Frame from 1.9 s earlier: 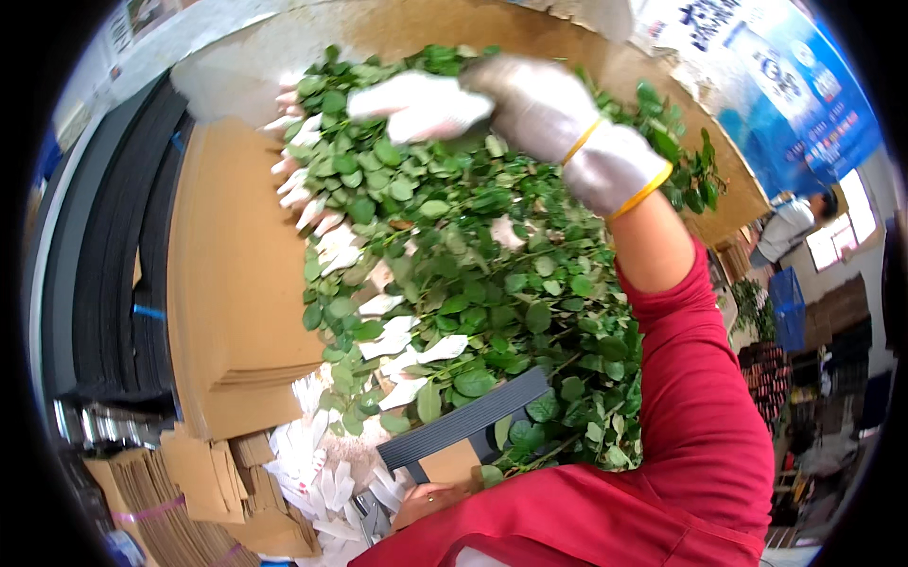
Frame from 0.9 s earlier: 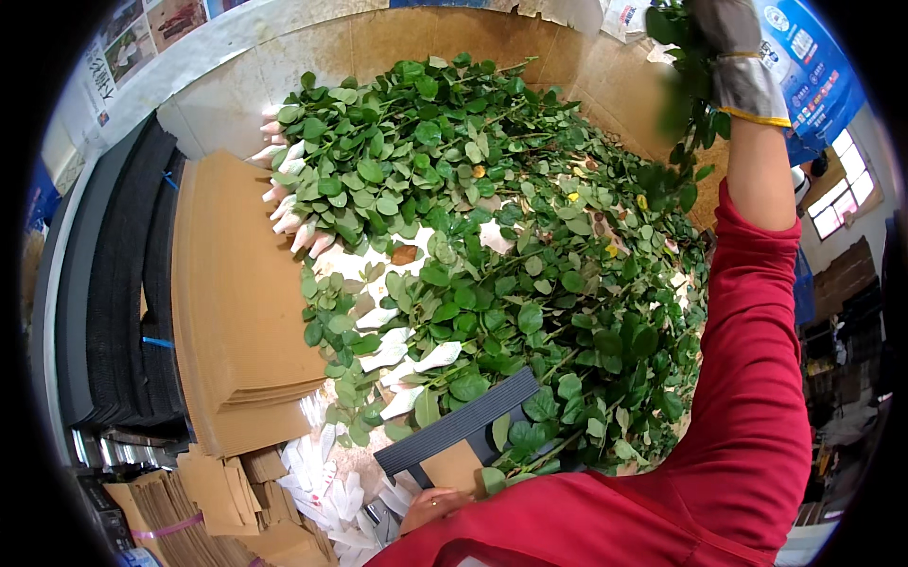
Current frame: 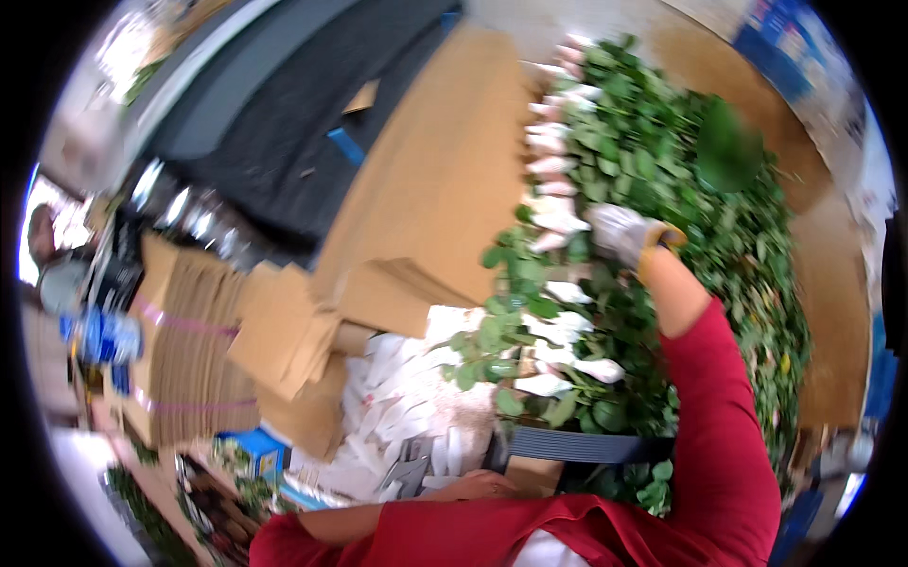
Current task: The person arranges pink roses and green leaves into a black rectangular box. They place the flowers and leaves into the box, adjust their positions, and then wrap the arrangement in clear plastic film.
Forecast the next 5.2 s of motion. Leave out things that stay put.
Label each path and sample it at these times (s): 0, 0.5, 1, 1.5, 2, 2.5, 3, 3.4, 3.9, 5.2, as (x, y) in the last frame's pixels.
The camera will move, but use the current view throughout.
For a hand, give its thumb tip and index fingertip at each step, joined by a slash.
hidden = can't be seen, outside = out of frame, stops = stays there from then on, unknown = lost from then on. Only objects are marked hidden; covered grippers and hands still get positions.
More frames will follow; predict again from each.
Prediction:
bunch of pink roses: (585, 224) (593, 226) (587, 229) (581, 248) hidden (618, 455) (540, 466) (500, 440) (459, 491) (658, 522)
white foam net sleeve: hidden hidden hidden hidden hidden (500, 470) (365, 531) hidden hidden hidden
white foam net sleeve: hidden hidden hidden hidden hidden (591, 452) (528, 463) (378, 501) hidden hidden
white foam net sleeve: hidden hidden hidden hidden hidden (549, 506) (509, 499) (467, 476) hidden hidden
white foam net sleeve: hidden hidden hidden hidden hidden (633, 486) (577, 491) (531, 465) (481, 556) hidden
left hand: (496, 507)/(511, 499) (510, 500)/(526, 491) (490, 497)/(507, 486) (483, 492)/(499, 479) (485, 506)/(508, 494) (477, 492)/(495, 450) (343, 527)/(327, 522) (386, 528)/(378, 516) outside (512, 513)/(532, 493)
right hand: (605, 232)/(599, 226) (607, 241)/(602, 232) (611, 239)/(608, 228) (590, 250)/(578, 232) unknown

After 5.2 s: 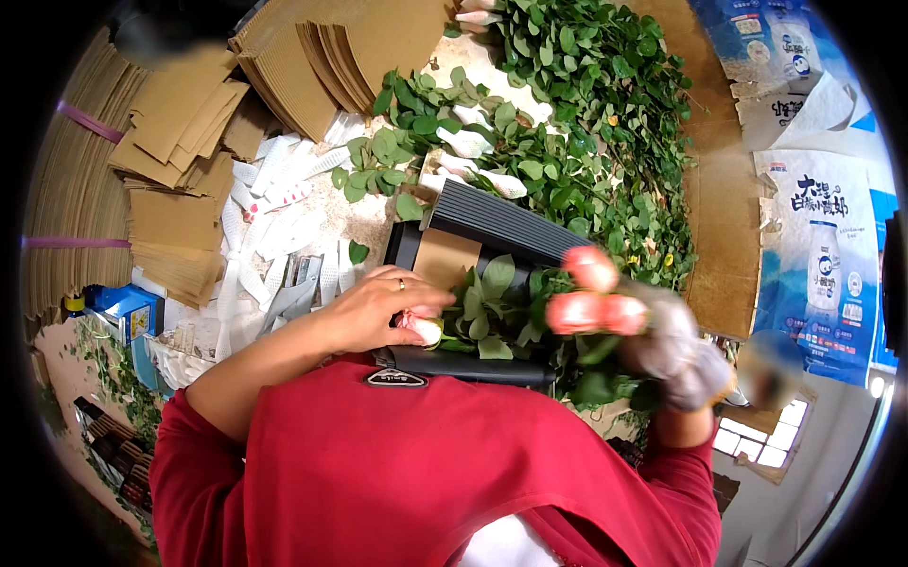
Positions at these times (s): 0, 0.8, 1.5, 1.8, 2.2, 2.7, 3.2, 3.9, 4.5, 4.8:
black smartphone: outside outside outside outside outside outside outside outside (131, 83) (227, 331)
bunch of pink roses: (603, 312) (453, 284) (455, 282) (444, 283) (440, 288) (454, 279) (453, 271) (451, 281) (440, 281) (430, 273)
left hand: (419, 342)/(440, 313) (425, 317)/(441, 283) (427, 290)/(434, 257) (422, 297)/(435, 262) (421, 296)/(436, 259) (367, 219)/(371, 204) (230, 40)/(226, 37) (206, 14)/(150, 14) (215, 111)/(175, 74) (124, 378)/(257, 233)
right hand: (587, 334)/(567, 297) (514, 273)/(489, 237) (505, 266)/(498, 239) (496, 268)/(478, 238) (483, 277)/(467, 248) (460, 285)/(467, 284) (465, 286)/(471, 283) (462, 292)/(467, 287) (452, 289)/(455, 286) (433, 277)/(428, 272)

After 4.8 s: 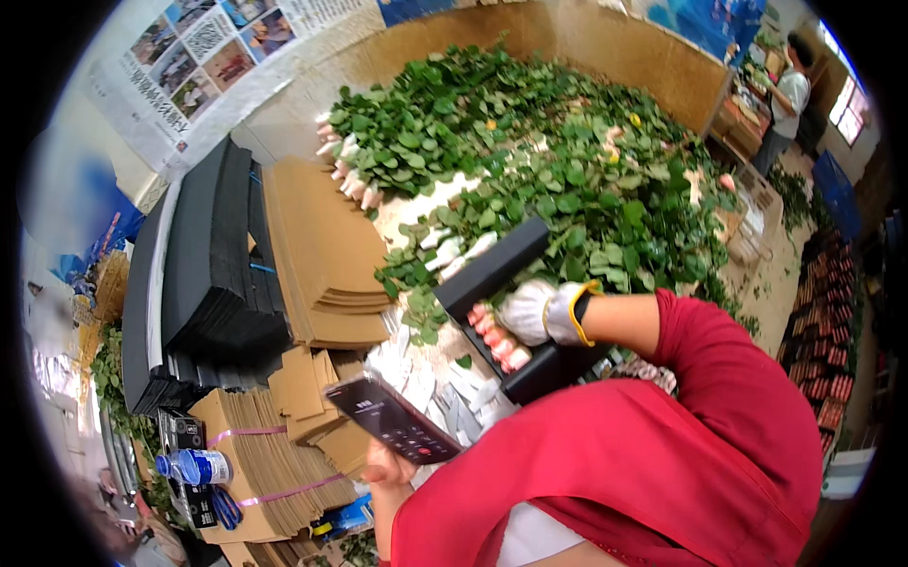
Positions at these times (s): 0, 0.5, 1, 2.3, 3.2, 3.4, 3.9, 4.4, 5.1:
black smartphone: (393, 420) (311, 542) (355, 537) outside outside (563, 562) (600, 537) (596, 552) (596, 552)
left hand: (364, 487)/(391, 390) outside/(249, 525) outside outside outside outside (474, 516)/(456, 499) (522, 371)/(506, 346) (531, 371)/(521, 344)
right hand: (509, 328)/(509, 329) (492, 315)/(483, 326) (500, 325)/(495, 337) (509, 320)/(509, 321) (525, 312)/(523, 307) (536, 309)/(523, 314) (537, 315)/(524, 319) (521, 314)/(511, 310) (520, 324)/(528, 318)

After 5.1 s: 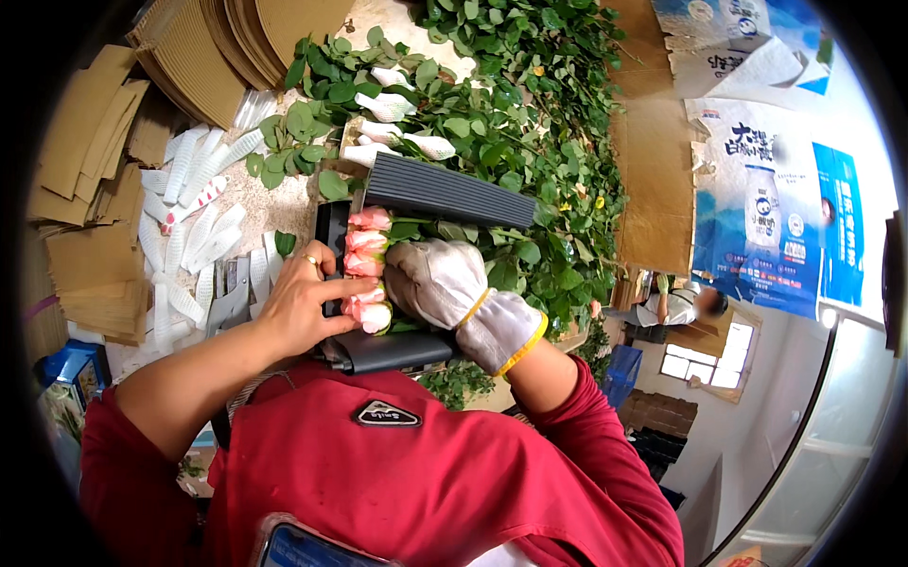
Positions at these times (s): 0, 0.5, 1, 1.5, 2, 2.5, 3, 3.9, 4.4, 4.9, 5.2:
black corrugated wrapping sheet: (426, 269) (426, 269) (438, 350) (407, 261) (377, 306) (407, 253) (413, 260) (433, 260) stops
small brown cardboard rectangle: hidden hidden (81, 132) (81, 132) hidden (487, 349) (396, 271) (400, 263) stops
bunch of pink roses: (383, 266) (389, 259) (381, 236) hidden hidden hidden hidden hidden hidden hidden hidden
left hand: (351, 324)/(370, 289) (327, 275)/(332, 242) (342, 274)/(343, 223) (343, 203)/(339, 180) (365, 207)/(369, 164) (347, 193)/(339, 191) (349, 200)/(337, 203) (356, 323)/(367, 305) (340, 361)/(358, 335) (337, 338)/(371, 317) (331, 354)/(364, 330)
right hand: (392, 269)/(405, 271) (467, 294)/(471, 262) (441, 453)/(415, 440) (395, 294)/(378, 228) (123, 144)/(124, 143) (496, 330)/(474, 314) (407, 260)/(403, 261) (454, 261)/(447, 252) outside outside outside

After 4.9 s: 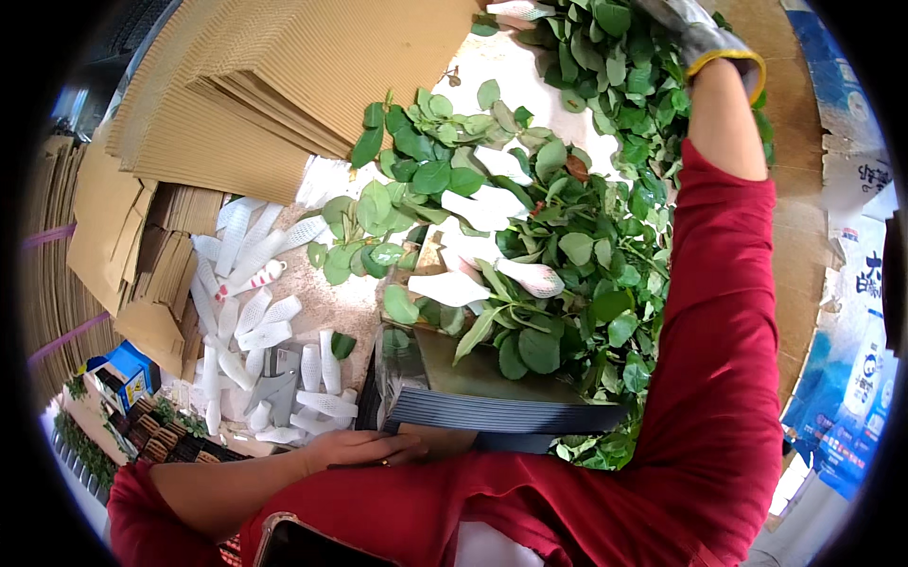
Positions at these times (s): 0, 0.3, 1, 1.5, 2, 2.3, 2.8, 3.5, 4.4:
pair of roses in white net sleeves: hidden (607, 31) hidden hidden (749, 510) (467, 466) (452, 447) (443, 436) hidden
left hand: (377, 440)/(416, 436) (368, 451)/(404, 446) (398, 451)/(416, 441) (402, 456)/(418, 447) (416, 444)/(416, 442) (386, 453)/(439, 423) (379, 457)/(400, 445) (390, 470)/(404, 458) (395, 461)/(427, 453)
right hand: (644, 14)/(652, 5) (621, 18)/(638, 10) unknown

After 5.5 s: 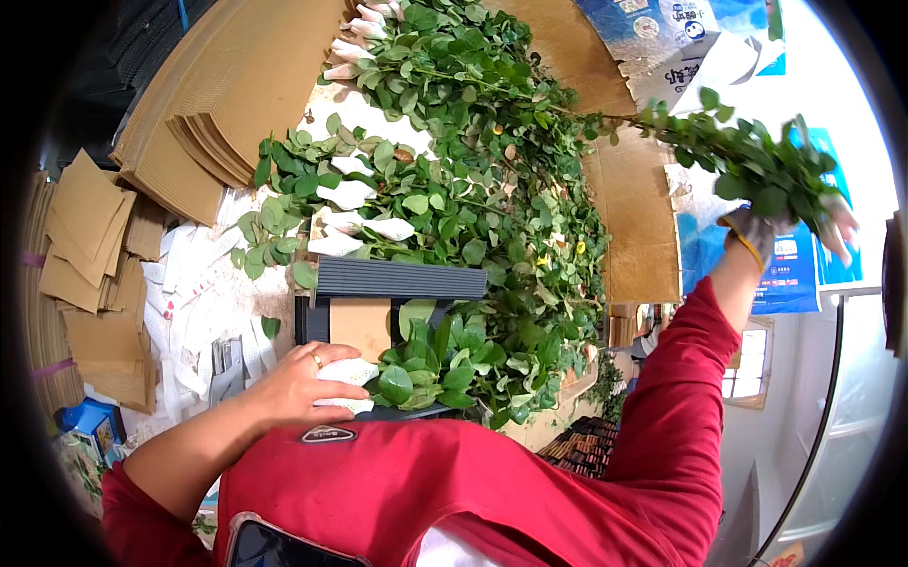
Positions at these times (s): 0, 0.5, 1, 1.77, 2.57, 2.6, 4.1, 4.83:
black smartphone: (291, 547) (291, 547) (289, 549) hidden (83, 171) (83, 171) (83, 171) hidden
leafy bunch of net-sleeved roses: (780, 177) (406, 101) (397, 115) (396, 103) (359, 105) (359, 109) (515, 115) (742, 170)
left hand: (345, 420)/(366, 399) (300, 494)/(333, 421) outside/(345, 524) (67, 200)/(57, 212) (294, 72)/(327, 87) (293, 76)/(327, 89) (383, 73)/(409, 81) outside/(410, 12)
right hand: (749, 135)/(752, 120) (430, 101)/(420, 90) (432, 111)/(417, 92) (426, 108)/(414, 83) (396, 120)/(397, 111) (392, 127)/(393, 115) (512, 121)/(513, 74) (726, 138)/(761, 138)

